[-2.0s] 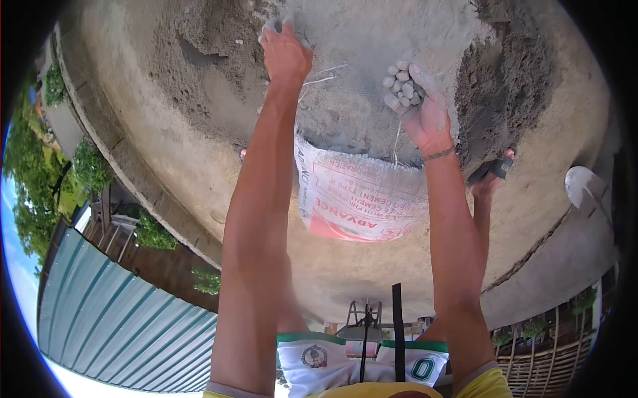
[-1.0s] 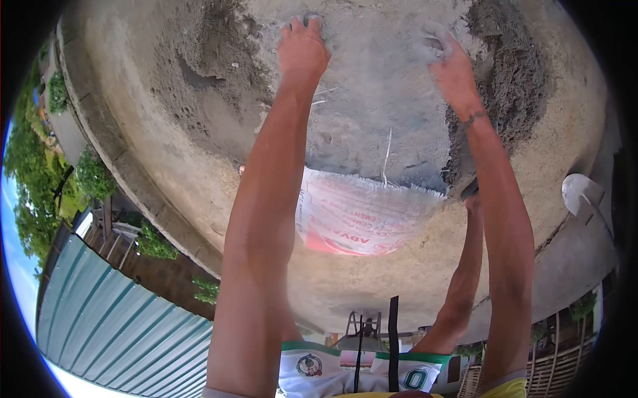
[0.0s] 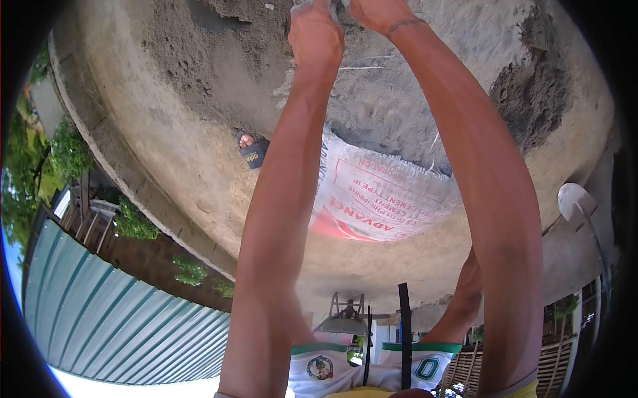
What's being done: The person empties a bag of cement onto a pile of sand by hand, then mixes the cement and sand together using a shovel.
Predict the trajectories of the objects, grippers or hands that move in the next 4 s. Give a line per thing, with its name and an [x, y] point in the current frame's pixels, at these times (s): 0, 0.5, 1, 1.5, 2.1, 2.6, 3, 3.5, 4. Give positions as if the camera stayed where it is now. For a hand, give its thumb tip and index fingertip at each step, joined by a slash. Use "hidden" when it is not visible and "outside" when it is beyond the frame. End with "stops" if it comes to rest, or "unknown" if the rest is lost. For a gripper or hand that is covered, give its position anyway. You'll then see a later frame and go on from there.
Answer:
handful of grey cement lumps: hidden [348, 34] [448, 78] [436, 108] [448, 96] [421, 103] [414, 91] [431, 112] [419, 115]
left hand: [335, 2]/outside [346, 41]/[345, 27] [371, 83]/[372, 50] [410, 58]/[435, 61] [435, 96]/[428, 75] [394, 87]/[397, 83] [399, 67]/[413, 71] [369, 78]/[351, 65] [312, 101]/[307, 96]
right hand: outside [357, 35]/[353, 22] [447, 53]/[440, 47] [433, 95]/[429, 81] [457, 74]/[445, 68] [430, 82]/[424, 81] [460, 107]/[459, 95] [447, 84]/[434, 89] [421, 98]/[413, 98]

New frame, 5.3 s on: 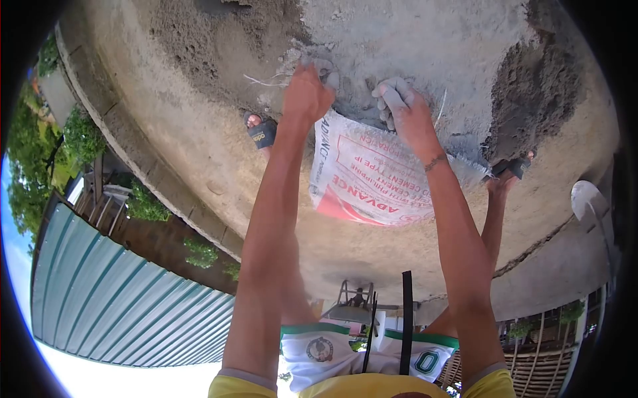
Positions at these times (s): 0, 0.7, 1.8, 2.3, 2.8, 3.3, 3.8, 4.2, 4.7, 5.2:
handful of grey cement lumps: [385, 101] hidden [446, 120] [451, 129] [467, 126] [466, 124] [476, 160] [481, 163] [487, 165] [492, 176]
left hand: [331, 83]/[313, 66] [332, 84]/[324, 69] [436, 144]/[436, 123] [406, 88]/[407, 80] [409, 118]/[401, 101] [430, 114]/[416, 91] [420, 146]/[423, 135] [460, 161]/[465, 150] [464, 159]/[471, 150] [453, 158]/[467, 149]
right hand: [384, 93]/[381, 95] [390, 108]/[385, 106] [458, 95]/[443, 98] [452, 111]/[447, 105] [469, 118]/[469, 108] [478, 110]/[462, 107] [473, 156]/[472, 153] [481, 156]/[482, 150] [489, 166]/[489, 161] [492, 174]/[494, 167]

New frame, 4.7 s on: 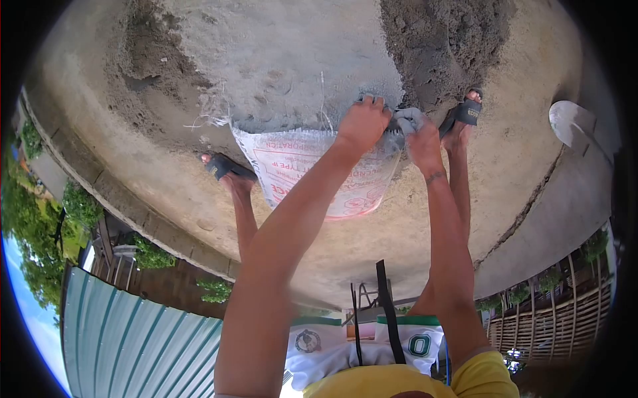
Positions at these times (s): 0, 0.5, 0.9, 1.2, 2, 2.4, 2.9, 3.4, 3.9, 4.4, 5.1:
handful of grey cement lumps: [401, 122] [404, 131] [397, 143] [398, 140] hidden hidden hidden [402, 105] [407, 102] [404, 103] [396, 82]
left hand: [374, 127]/[381, 115] [363, 130]/[377, 116] [375, 145]/[383, 134] [373, 152]/[383, 141] [356, 122]/[361, 110] [333, 102]/[333, 79] [357, 72]/[357, 52] [365, 79]/[367, 66] [370, 80]/[358, 56] [379, 83]/[377, 74] [309, 69]/[306, 59]
right hand: [403, 123]/[402, 117] [403, 128]/[402, 121] [405, 137]/[403, 131] [404, 132]/[400, 126] [412, 93]/[410, 86] [360, 94]/[357, 86] [394, 81]/[393, 68] [407, 103]/[403, 90] [408, 95]/[404, 86] [403, 98]/[400, 89] [399, 75]/[396, 62]

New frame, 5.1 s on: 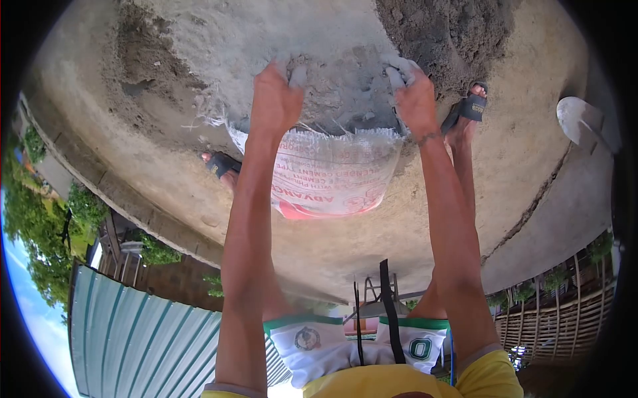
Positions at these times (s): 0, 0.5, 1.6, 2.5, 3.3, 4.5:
handful of grey cement lumps: [393, 78] [341, 79] [365, 88] [371, 98] [350, 86] [344, 0]
left hand: [298, 68]/[295, 57] [299, 78]/[306, 74] [217, 63]/[198, 42] [198, 3]/[180, 10] [237, 69]/[248, 63] [258, 68]/[221, 42]
right hand: [395, 70]/[393, 57] [338, 66]/[334, 60] [348, 90]/[348, 87] [360, 94]/[359, 90] [349, 66]/[340, 66] [324, 6]/outside

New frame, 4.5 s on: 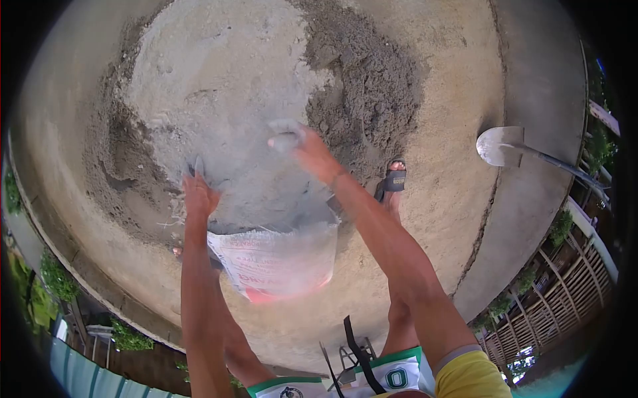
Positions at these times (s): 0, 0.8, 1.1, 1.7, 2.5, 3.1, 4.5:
left hand: [224, 183]/[195, 158] [203, 222]/[194, 208] [199, 200]/[180, 185] [222, 218]/[215, 210] [215, 202]/[208, 186] [233, 200]/[223, 191] [202, 187]/[187, 179]
right hand: [272, 148]/[273, 123] [259, 189]/[252, 171] [224, 204]/[212, 196] [260, 196]/[246, 180] [238, 206]/[235, 199] [243, 186]/[237, 178] [252, 176]/[255, 157]

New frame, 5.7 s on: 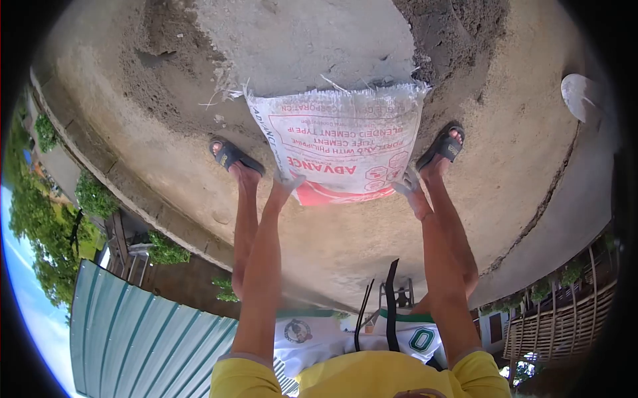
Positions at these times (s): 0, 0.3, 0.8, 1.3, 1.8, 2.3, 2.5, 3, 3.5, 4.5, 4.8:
white and red cement bag: [341, 144] [340, 144] [335, 147] [343, 207] [335, 147] [337, 111] [333, 118] [329, 127] [342, 156] [345, 181] [340, 209]
left hand: [303, 176]/[296, 161] [299, 178]/[296, 167] [301, 190]/[301, 188] [253, 247]/[244, 239] [226, 194]/[223, 187] [277, 172]/[267, 172] [277, 170]/[268, 162] [267, 131]/[262, 131] [251, 163]/[265, 150] [282, 206]/[274, 183] [251, 247]/[252, 228]
right hand: [397, 183]/[405, 166] [399, 171]/[399, 156] [394, 180]/[391, 181] [444, 249]/[446, 244] [455, 205]/[451, 203] [414, 173]/[414, 174] [415, 166]/[418, 156] [389, 125]/[400, 120] [412, 177]/[409, 156] [390, 171]/[402, 160] [434, 216]/[447, 209]

